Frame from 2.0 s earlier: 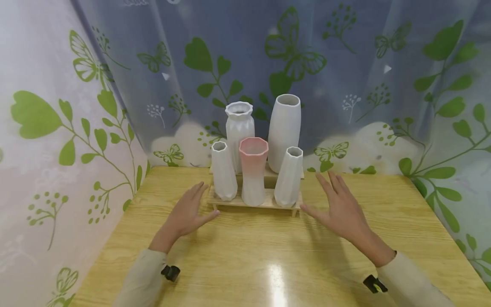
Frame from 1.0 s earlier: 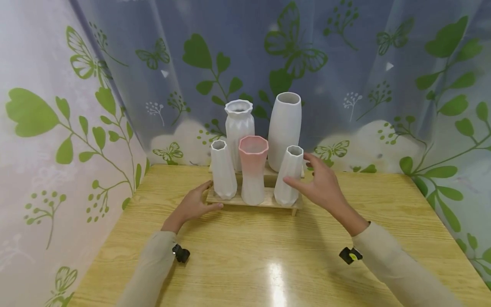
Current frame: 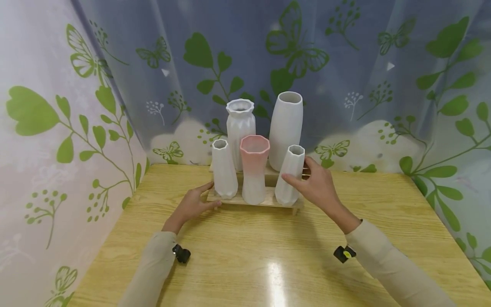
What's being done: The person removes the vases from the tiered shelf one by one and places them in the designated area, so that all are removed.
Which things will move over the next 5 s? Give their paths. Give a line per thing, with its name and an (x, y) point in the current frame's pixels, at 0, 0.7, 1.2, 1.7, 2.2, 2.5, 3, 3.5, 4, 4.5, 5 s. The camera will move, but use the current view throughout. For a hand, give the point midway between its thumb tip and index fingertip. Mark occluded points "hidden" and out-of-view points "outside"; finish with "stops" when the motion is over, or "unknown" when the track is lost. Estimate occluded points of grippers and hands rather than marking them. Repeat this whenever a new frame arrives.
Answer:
small white faceted vase: (290, 176) (292, 177) (303, 177) (316, 176) (336, 173) (346, 172) (361, 175) (375, 172) (386, 166) (394, 166) (400, 165)
right hand: (286, 167) (289, 169) (299, 169) (313, 168) (330, 165) (341, 165) (356, 168) (369, 165) (379, 161) (387, 160) (394, 158)

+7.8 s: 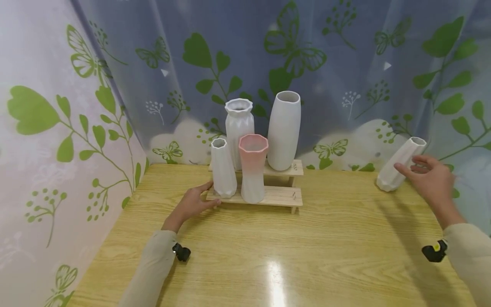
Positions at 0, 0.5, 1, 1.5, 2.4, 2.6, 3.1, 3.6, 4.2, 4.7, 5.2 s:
right hand: (396, 161) (379, 162) (359, 162) (343, 162) (311, 161) (303, 162) (280, 167) (265, 170) (254, 167) stops

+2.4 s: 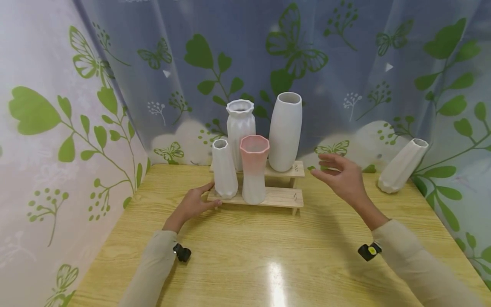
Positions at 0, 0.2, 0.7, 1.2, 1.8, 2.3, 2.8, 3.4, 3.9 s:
right hand: (312, 162) (304, 163) (282, 168) (266, 170) (255, 168) (253, 168) (253, 168) (253, 168) (258, 170)

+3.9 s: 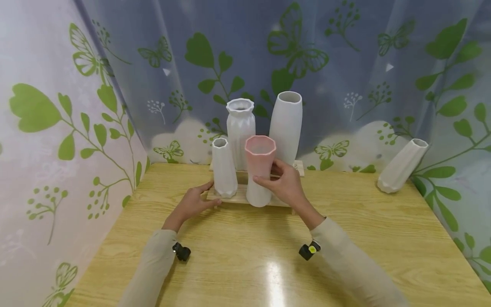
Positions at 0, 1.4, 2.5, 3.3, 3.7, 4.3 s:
pink and white vase: (259, 171) (293, 170) (327, 168) (350, 163) (358, 159) (365, 158)
right hand: (258, 169) (291, 168) (323, 166) (343, 162) (350, 159) (357, 157)

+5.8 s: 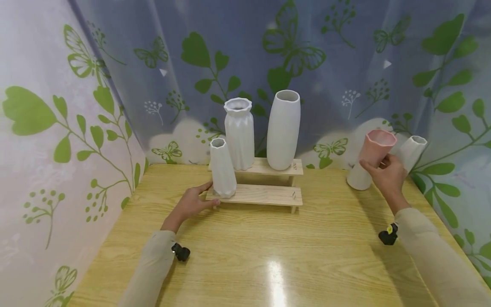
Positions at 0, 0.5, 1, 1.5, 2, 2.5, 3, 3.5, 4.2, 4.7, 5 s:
right hand: (362, 157) (365, 159) (366, 160) (369, 161) (369, 166) (351, 164) (332, 159) (309, 161) (277, 166) (252, 172) (242, 172)

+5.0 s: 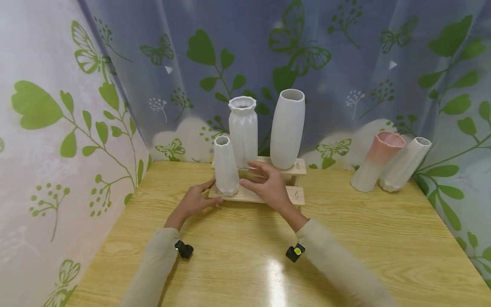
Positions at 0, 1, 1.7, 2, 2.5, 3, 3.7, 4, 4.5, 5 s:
small white faceted vase: (226, 166) (225, 166) (225, 167) (226, 168) (230, 169) (242, 169) (261, 169) (269, 167) (285, 167) (304, 170)
right hand: (245, 171) (227, 164) (226, 166) (227, 166) (231, 168) (243, 168) (262, 168) (269, 167) (285, 168) (302, 169)

